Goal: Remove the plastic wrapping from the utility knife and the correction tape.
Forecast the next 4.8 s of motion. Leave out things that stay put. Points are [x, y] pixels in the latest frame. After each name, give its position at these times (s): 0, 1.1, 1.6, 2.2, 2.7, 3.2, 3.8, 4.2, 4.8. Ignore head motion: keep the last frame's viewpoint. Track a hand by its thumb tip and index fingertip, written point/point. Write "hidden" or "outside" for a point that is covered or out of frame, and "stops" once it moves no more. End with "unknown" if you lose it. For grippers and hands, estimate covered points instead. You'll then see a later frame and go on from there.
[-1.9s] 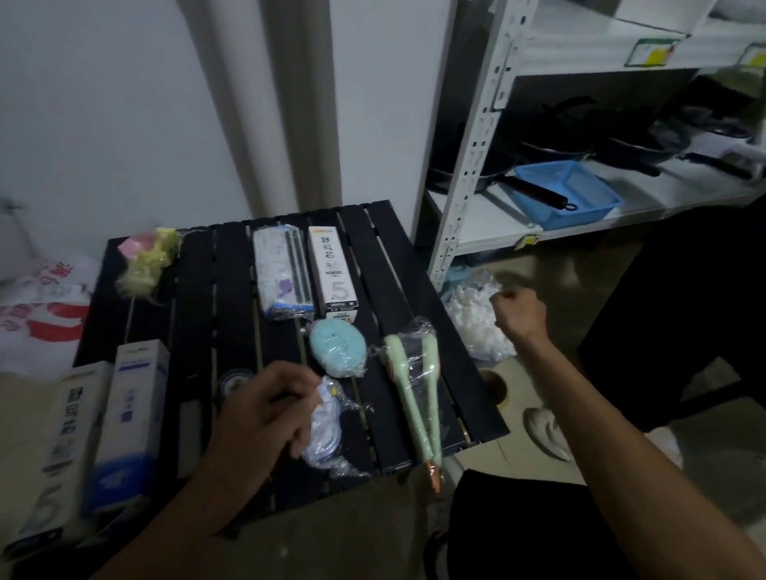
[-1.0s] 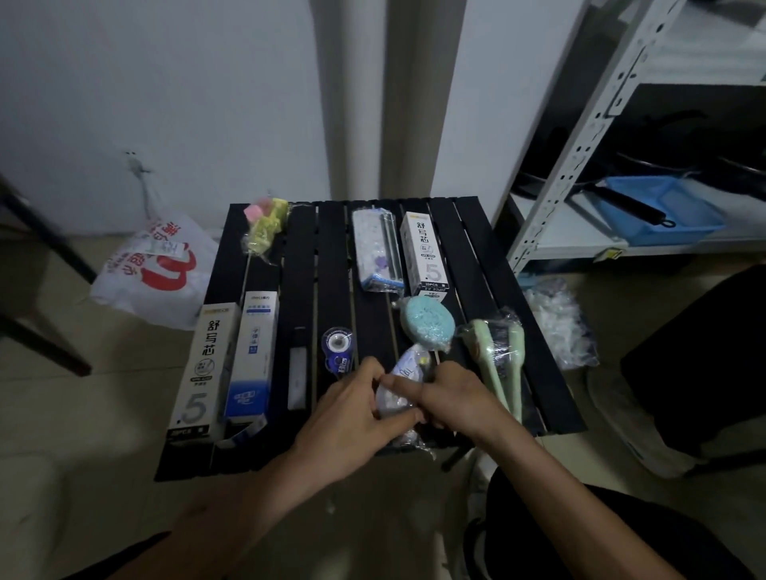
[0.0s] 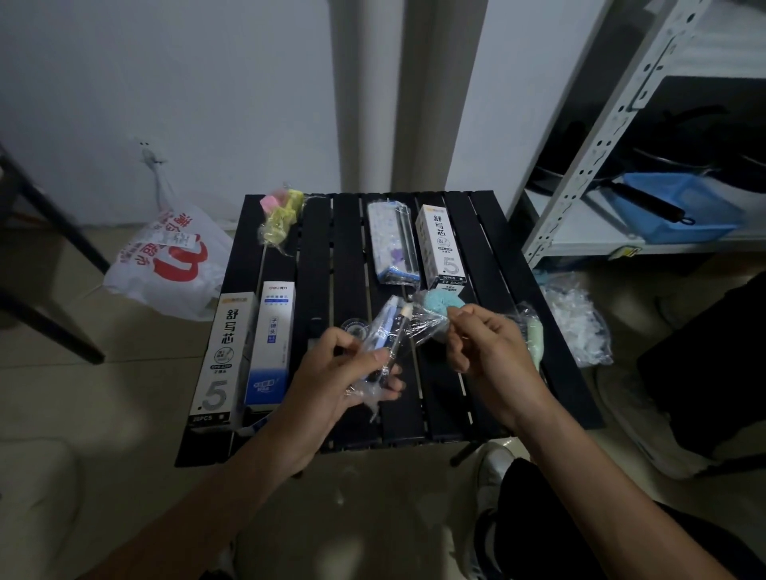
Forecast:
light blue correction tape: [381, 335] [353, 330] [353, 334] [348, 316] [359, 359] [390, 354] [391, 373] [393, 406] [372, 395]
black and yellow correction tape: [394, 342] [374, 346] [378, 351] [371, 335] [377, 361] [374, 382] [369, 390] [377, 388] hidden
clear plastic wrap: [409, 332] [392, 327] [391, 333] [366, 326] [379, 344] [404, 355] [386, 387] [413, 386] [390, 368]
left hand: [382, 355]/[373, 351] [370, 325]/[392, 326] [379, 336]/[392, 334] [365, 321]/[378, 323] [377, 345]/[392, 327] [403, 360]/[409, 360] [400, 377]/[405, 344] [417, 383]/[413, 384] [389, 365]/[416, 367]
right hand: [446, 312]/[459, 336] [411, 335]/[418, 386] [409, 352]/[438, 381] [395, 340]/[403, 386] [394, 339]/[409, 353] [422, 315]/[428, 352] [402, 324]/[392, 362] [418, 327]/[453, 365] [425, 310]/[421, 374]

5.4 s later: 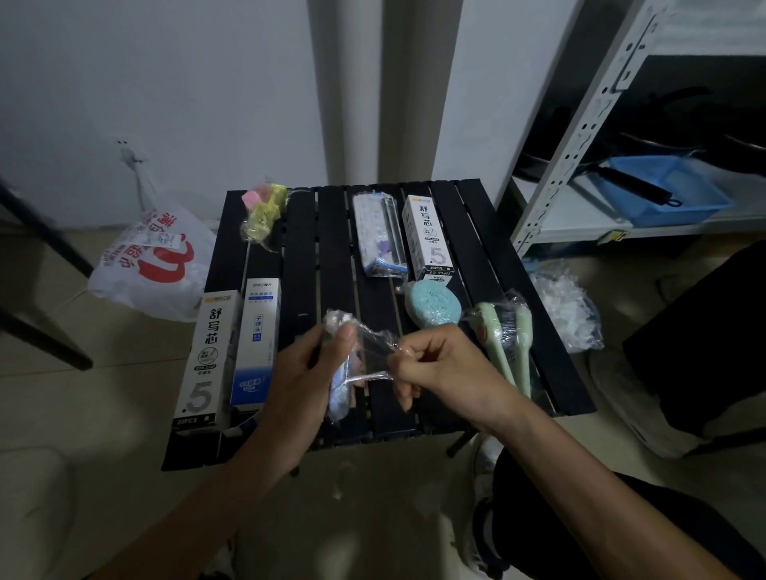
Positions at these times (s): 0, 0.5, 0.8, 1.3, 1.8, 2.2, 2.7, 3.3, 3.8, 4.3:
light blue correction tape: [339, 377] [351, 374] [348, 375] [346, 370] [337, 357] [335, 365] [335, 365] [337, 369] [336, 363] [329, 363]
clear plastic wrap: [364, 356] [356, 353] [350, 357] [359, 361] [351, 349] [348, 350] [350, 354] [352, 356] [345, 364] [337, 376]
left hand: [348, 324]/[357, 350] [355, 327]/[370, 340] [348, 321]/[366, 341] [344, 311]/[361, 327] [334, 308]/[350, 318] [332, 312]/[345, 328] [336, 315]/[343, 337] [328, 315]/[350, 342] [331, 309]/[360, 345] [324, 311]/[352, 345]
right hand: [396, 368]/[408, 393] [354, 339]/[369, 396] [352, 353]/[370, 388] [382, 395]/[400, 374] [350, 366]/[361, 399] [343, 354]/[351, 394] [359, 361]/[364, 390] [365, 377]/[371, 392] [371, 370]/[359, 381] [335, 408]/[368, 415]

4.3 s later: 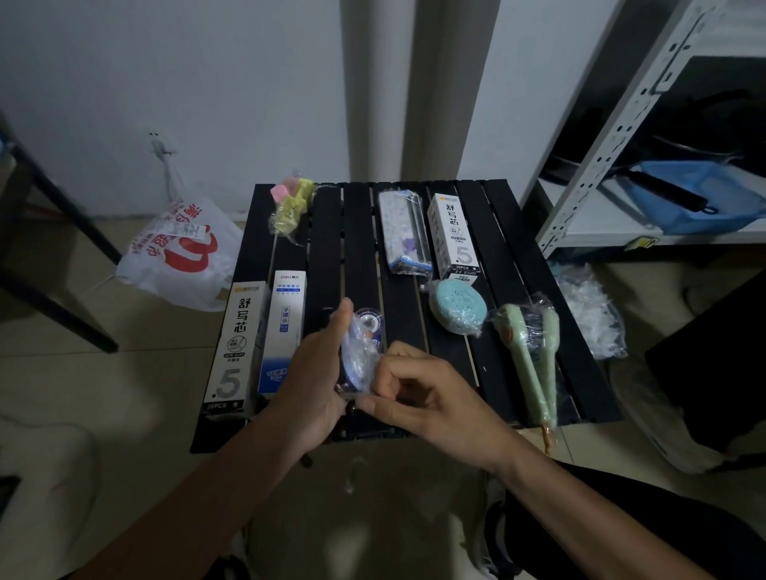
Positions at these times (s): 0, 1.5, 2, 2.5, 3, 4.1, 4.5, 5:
light blue correction tape: [356, 356] [357, 362] [352, 356] [405, 347] [375, 365] [399, 360] [411, 345] [414, 349]
black and yellow correction tape: [343, 373] [372, 360] [374, 358] [380, 358] [360, 363] [367, 356] [381, 334] [397, 340]
clear plastic wrap: [365, 370] [418, 344] [417, 331] [461, 324] [443, 342] [414, 455] [437, 442] [426, 435]
left hand: [354, 305]/[377, 339] [384, 365]/[396, 332] [404, 356]/[398, 330] [409, 356]/[407, 339] [405, 368]/[399, 356] [397, 339]/[403, 330] [411, 323]/[410, 320] [417, 386]/[418, 348]
right hand: [363, 401]/[396, 409] [450, 302]/[454, 329] [450, 299]/[448, 318] [496, 284]/[490, 285] [477, 281]/[468, 289] [400, 334]/[375, 333] [419, 323]/[396, 343] [420, 328]/[425, 359]

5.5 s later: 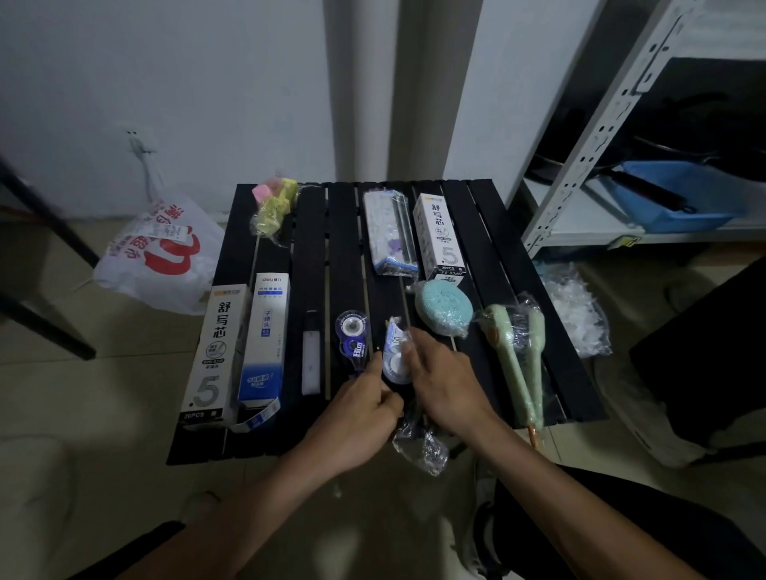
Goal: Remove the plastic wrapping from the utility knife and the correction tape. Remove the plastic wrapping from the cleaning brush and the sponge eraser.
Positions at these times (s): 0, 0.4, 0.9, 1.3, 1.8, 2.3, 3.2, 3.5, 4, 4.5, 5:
light blue correction tape: [396, 353] [394, 355] [398, 342] [398, 342] [398, 342] [398, 342] [399, 352] [397, 359] [397, 360] [398, 370] [389, 371]
black and yellow correction tape: hidden hidden hidden hidden hidden hidden hidden [401, 332] [402, 340] [402, 347] [403, 355]
clear plastic wrap: [421, 442] [422, 446] [447, 406] [442, 340] [494, 332] [578, 279] hidden hidden hidden hidden hidden
left hand: [396, 390]/[395, 343] [399, 389]/[380, 337] [441, 390]/[429, 364] [427, 361]/[447, 355] [474, 339]/[468, 336] [456, 350]/[467, 333] [413, 355]/[392, 363] [423, 375]/[383, 347] [420, 367]/[383, 352] [416, 375]/[382, 364] [411, 376]/[370, 362]
right hand: [403, 337]/[399, 346] [403, 338]/[406, 365] [458, 312]/[442, 329] [430, 358]/[410, 330] [501, 328]/[490, 317] [563, 284]/[564, 277] [435, 312]/[427, 320] [416, 326]/[424, 343] [416, 340]/[421, 352] [419, 330]/[410, 325] [401, 321]/[405, 323]

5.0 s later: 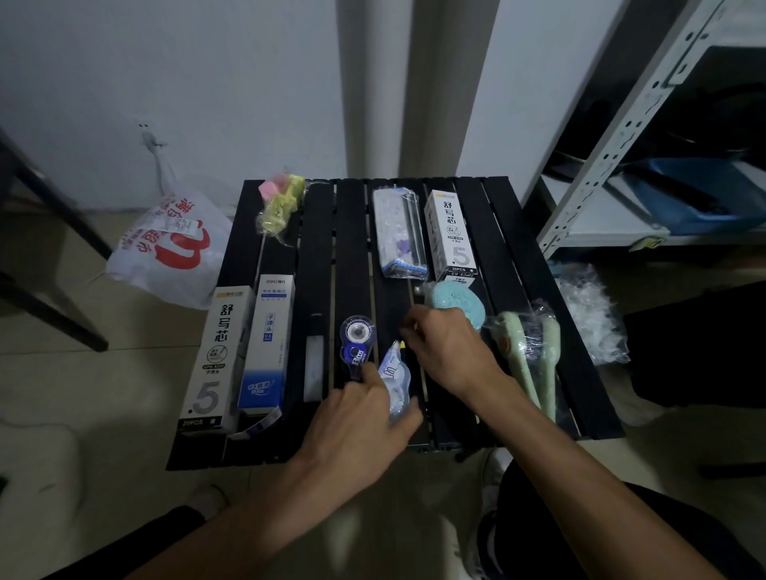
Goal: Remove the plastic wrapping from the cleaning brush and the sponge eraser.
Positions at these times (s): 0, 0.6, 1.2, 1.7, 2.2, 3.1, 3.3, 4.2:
light blue correction tape: [394, 379] [412, 357] [410, 352] [405, 351] [403, 370] [392, 366] [396, 369] [410, 383]
black and yellow correction tape: [409, 362] [434, 353] [433, 349] [426, 346] [429, 350] [408, 373] [406, 370] [395, 352]
left hand: [416, 389]/[374, 371] [439, 380]/[432, 367] [437, 375]/[431, 364] [432, 374]/[424, 363] [434, 388]/[394, 383] [427, 407]/[386, 342] [422, 398]/[382, 331] [422, 383]/[405, 326]
right hand: [407, 328]/[412, 329] [424, 301]/[430, 314] [425, 302]/[422, 302] [427, 308]/[426, 311] [419, 327]/[423, 355] [409, 356]/[410, 368] [407, 361]/[404, 362] [434, 324]/[462, 281]

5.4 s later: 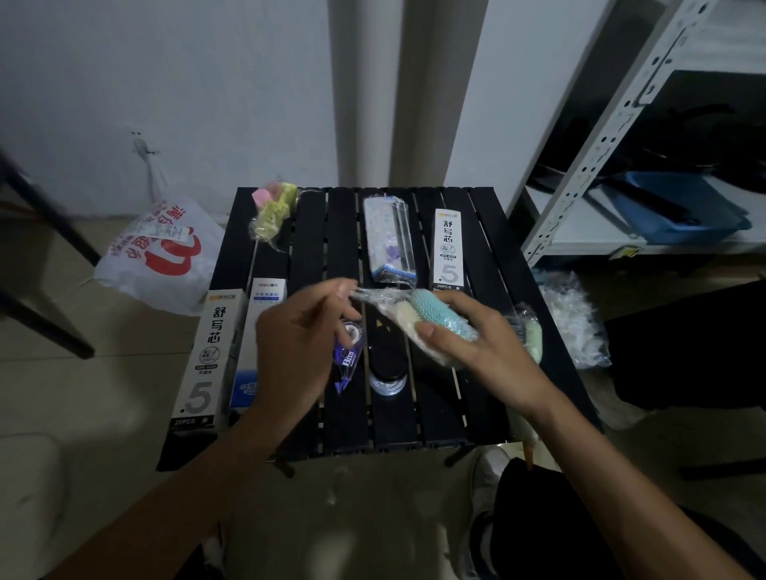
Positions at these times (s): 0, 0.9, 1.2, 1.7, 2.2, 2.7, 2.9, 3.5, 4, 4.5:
wrapped teal and cream round sponges: [433, 322] [424, 322] [448, 304] [423, 321] [424, 328] [450, 307] [432, 314] [440, 321] [455, 315] [412, 339]
left hand: [335, 288]/[352, 285] [360, 293]/[365, 323] [381, 314]/[369, 348] [396, 318]/[397, 355] [379, 319]/[381, 353] [366, 316]/[376, 333] [380, 305]/[400, 336] [403, 347]/[390, 359] [371, 327]/[367, 327] [387, 311]/[387, 328]
right hand: [422, 326]/[416, 298] [404, 352]/[421, 292] [428, 326]/[460, 283] [392, 346]/[437, 300] [411, 323]/[420, 308] [465, 282]/[437, 279] [443, 294]/[422, 296] [425, 301]/[427, 301] [465, 292]/[440, 297] [393, 342]/[407, 317]

